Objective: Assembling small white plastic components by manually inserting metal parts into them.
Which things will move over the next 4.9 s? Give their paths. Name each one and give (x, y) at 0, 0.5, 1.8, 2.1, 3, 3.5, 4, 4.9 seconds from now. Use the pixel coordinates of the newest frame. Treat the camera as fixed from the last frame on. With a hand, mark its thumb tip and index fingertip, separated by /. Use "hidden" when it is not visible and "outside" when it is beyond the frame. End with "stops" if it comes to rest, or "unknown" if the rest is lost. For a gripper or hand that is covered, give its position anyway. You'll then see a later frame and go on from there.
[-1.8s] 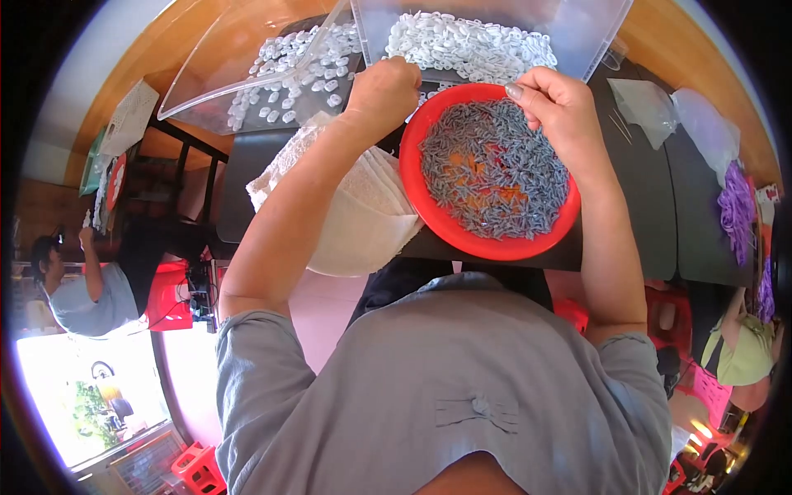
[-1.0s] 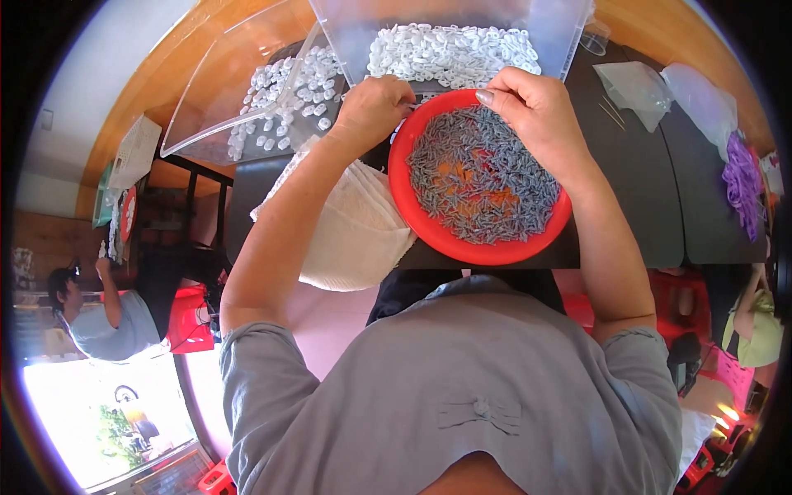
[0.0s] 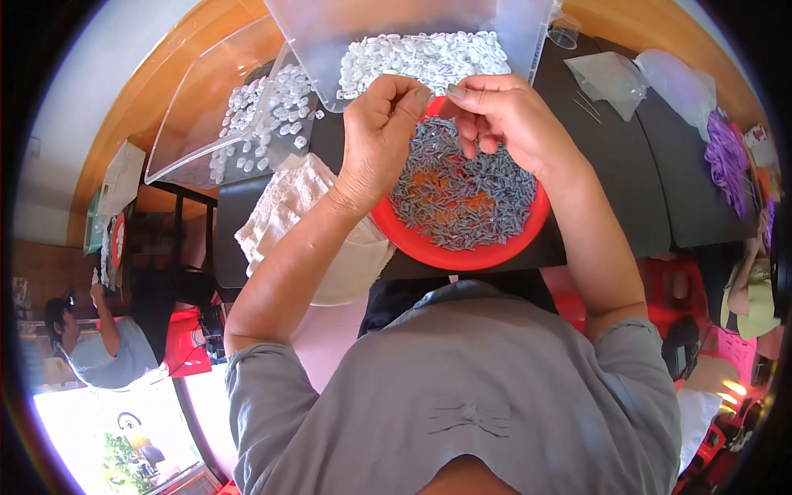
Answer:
white oval plastic piece: (429, 97) (446, 116) (420, 110) (433, 121) (441, 120) (445, 116) (442, 122) (432, 111)
left hand: (420, 95)/(422, 98) (440, 118)/(436, 108) (412, 100)/(415, 108) (425, 110)/(427, 118) (432, 115)/(436, 120) (436, 117)/(440, 120) (442, 121)/(442, 121) (431, 113)/(432, 116)
right hand: (453, 90)/(454, 116) (452, 100)/(451, 123) (470, 126)/(467, 119) (471, 128)/(469, 122) (459, 112)/(448, 105) (458, 113)/(445, 101) (455, 118)/(440, 112) (455, 112)/(452, 105)

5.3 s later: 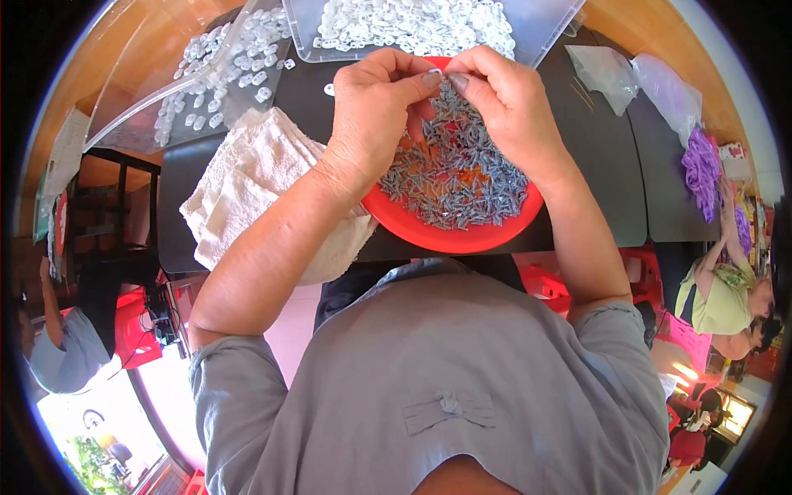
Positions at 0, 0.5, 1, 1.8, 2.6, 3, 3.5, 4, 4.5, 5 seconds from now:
white oval plastic piece: (436, 73) (426, 74) (435, 79) (437, 78) (449, 94) (443, 84) (441, 80) (439, 79) (428, 70) (437, 76)
left hand: (435, 76)/(434, 78) (424, 73)/(424, 77) (427, 76)/(430, 80) (430, 76)/(434, 80) (442, 87)/(444, 90) (436, 81)/(439, 86) (433, 78)/(439, 84) (433, 80)/(435, 84) (428, 71)/(428, 75) (437, 79)/(438, 88)
right hand: (459, 78)/(460, 73) (455, 107)/(446, 102) (461, 80)/(459, 79) (463, 78)/(454, 75) (461, 76)/(455, 83) (464, 75)/(462, 78) (461, 75)/(463, 74) (455, 77)/(456, 76) (454, 73)/(451, 65) (460, 77)/(458, 69)

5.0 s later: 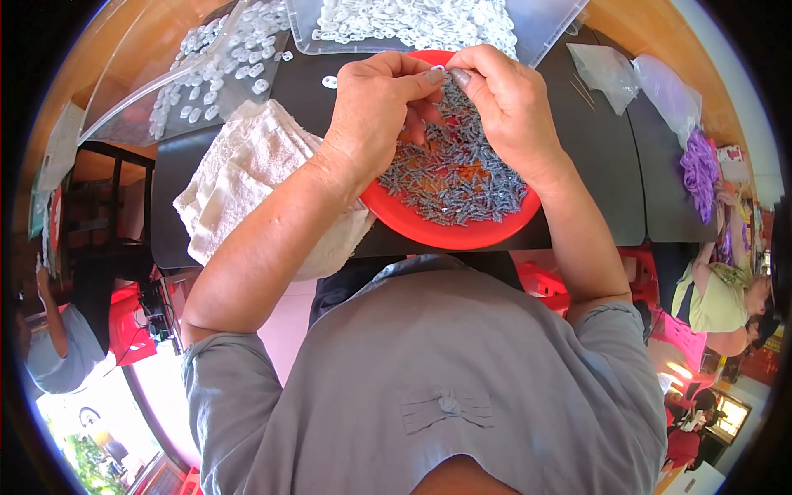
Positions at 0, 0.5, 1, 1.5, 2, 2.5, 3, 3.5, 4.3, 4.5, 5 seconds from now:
white oval plastic piece: (438, 71) (438, 74) (432, 68) (435, 74) (432, 77) hidden hidden hidden hidden hidden (440, 34)
white oval plastic piece: (329, 82) (329, 82) (329, 82) (329, 82) (329, 82) (329, 82) (331, 84) outside (437, 10) (450, 17) (482, 36)
left hand: (438, 73)/(439, 83) (438, 77)/(434, 88) (435, 74)/(431, 83) (437, 81)/(431, 89) (431, 78)/(427, 92) (456, 100)/(454, 103) (477, 125)/(481, 122) (458, 89)/(459, 99) (430, 16)/(436, 19) (432, 28)/(436, 32) (436, 37)/(440, 42)
right hand: (462, 71)/(460, 63) (467, 79)/(458, 71) (457, 74)/(451, 67) (454, 77)/(454, 71) (447, 81)/(443, 76) (462, 49)/(449, 42) (343, 84)/(344, 69) (398, 7)/outside (433, 86)/(427, 76) (428, 86)/(419, 74) (478, 47)/(471, 41)

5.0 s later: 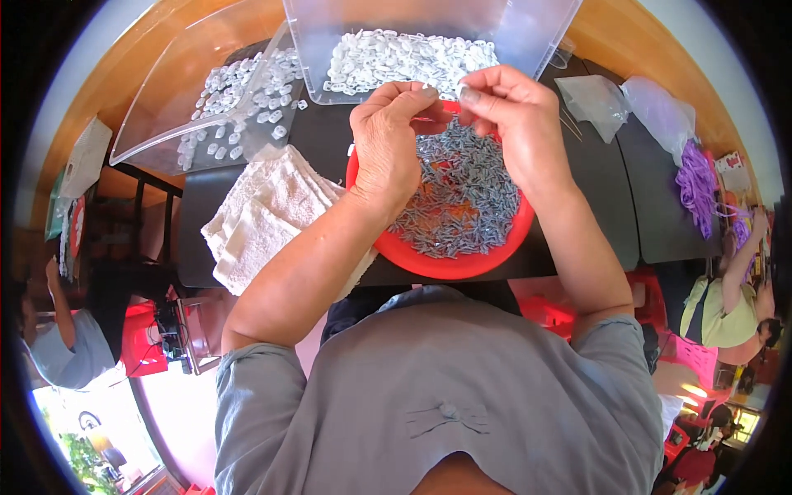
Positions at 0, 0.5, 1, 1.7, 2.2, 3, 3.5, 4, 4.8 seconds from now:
white oval plastic piece: (429, 88) (445, 96) (448, 101) (447, 102) (449, 101) (455, 97) (466, 114) (465, 128) (461, 124)
white oval plastic piece: (462, 89) (462, 94) (455, 99) (456, 97) (467, 93) (462, 92) (473, 105) (470, 121) (466, 117)
left hand: (425, 91)/(430, 95) (441, 100)/(447, 106) (446, 105)/(449, 111) (445, 105)/(447, 112) (446, 102)/(449, 110) (451, 100)/(452, 104) (478, 127)/(471, 95) (484, 140)/(471, 115) (478, 139)/(464, 112)
right hand: (462, 98)/(456, 92) (476, 95)/(467, 86) (472, 101)/(469, 95) (470, 99)/(465, 94) (482, 99)/(469, 80) (481, 95)/(464, 90) (488, 100)/(472, 113) (478, 112)/(468, 125) (477, 106)/(470, 125)

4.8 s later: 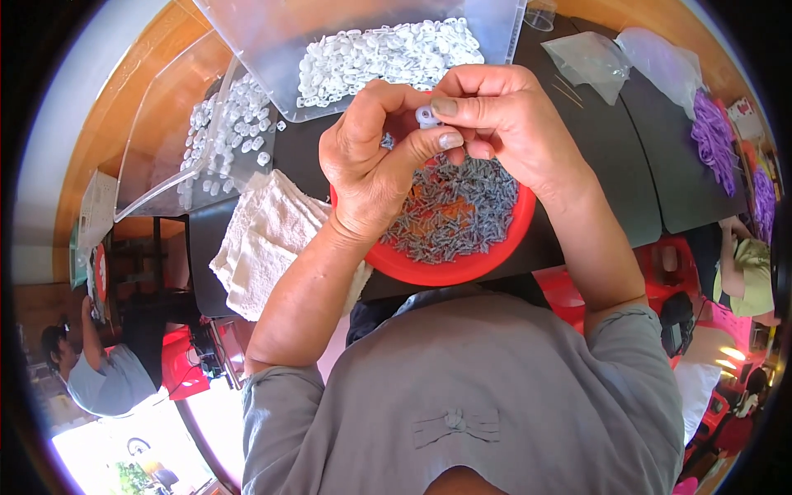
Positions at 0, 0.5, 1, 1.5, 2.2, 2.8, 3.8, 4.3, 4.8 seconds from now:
white oval plastic piece: (427, 121) (420, 124) (423, 89) (424, 93) (416, 89) (417, 89) (418, 100) (405, 91) (412, 89)
white oval plastic piece: (426, 114) (419, 118) (424, 84) (426, 88) (436, 79) (426, 87) (424, 99) (433, 80) (428, 77)
left hand: (451, 132)/(428, 106) (450, 134)/(417, 107) (418, 97)/(412, 93) (422, 100)/(424, 107) (411, 99)/(412, 104) (414, 97)/(416, 100) (417, 102)/(421, 111) (403, 93)/(408, 101) (409, 91)/(415, 104)
right hand: (438, 97)/(439, 119) (434, 102)/(432, 124) (439, 85)/(432, 90) (437, 87)/(428, 88) (449, 74)/(440, 72) (444, 81)/(439, 73) (440, 101)/(432, 96) (443, 81)/(434, 78) (440, 80)/(426, 64)

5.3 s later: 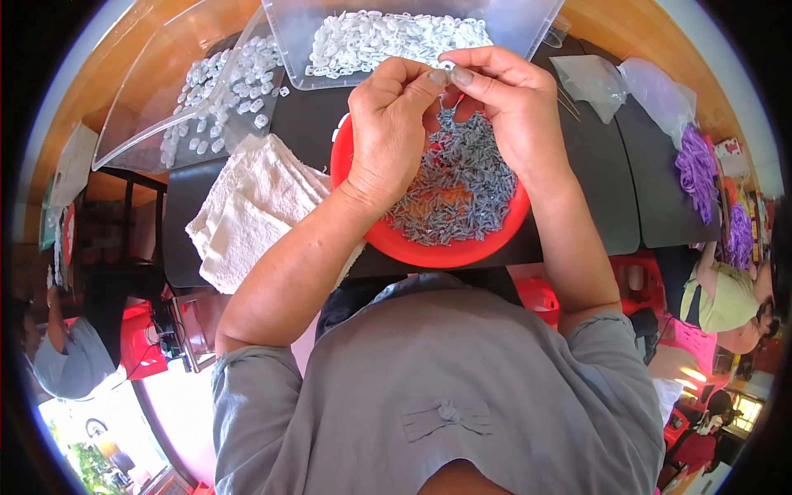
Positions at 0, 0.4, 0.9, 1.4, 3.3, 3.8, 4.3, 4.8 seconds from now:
white oval plastic piece: (441, 72) (452, 73) (457, 95) (450, 88) hidden hidden hidden hidden
white oval plastic piece: (447, 66) (458, 66) (464, 84) (459, 81) hidden hidden hidden hidden
left hand: (438, 75)/(440, 87) (449, 77)/(447, 82) (470, 107)/(464, 74) (459, 93)/(457, 74) (193, 11)/(185, 3) (331, 137)/(335, 125) (331, 135)/(325, 124) (338, 101)/(334, 100)
right hand: (463, 69)/(447, 60) (477, 64)/(458, 66) (476, 75)/(465, 96) (473, 77)/(465, 94) (442, 178)/(446, 165) (440, 133)/(439, 126) (432, 115)/(425, 113) (446, 85)/(437, 85)

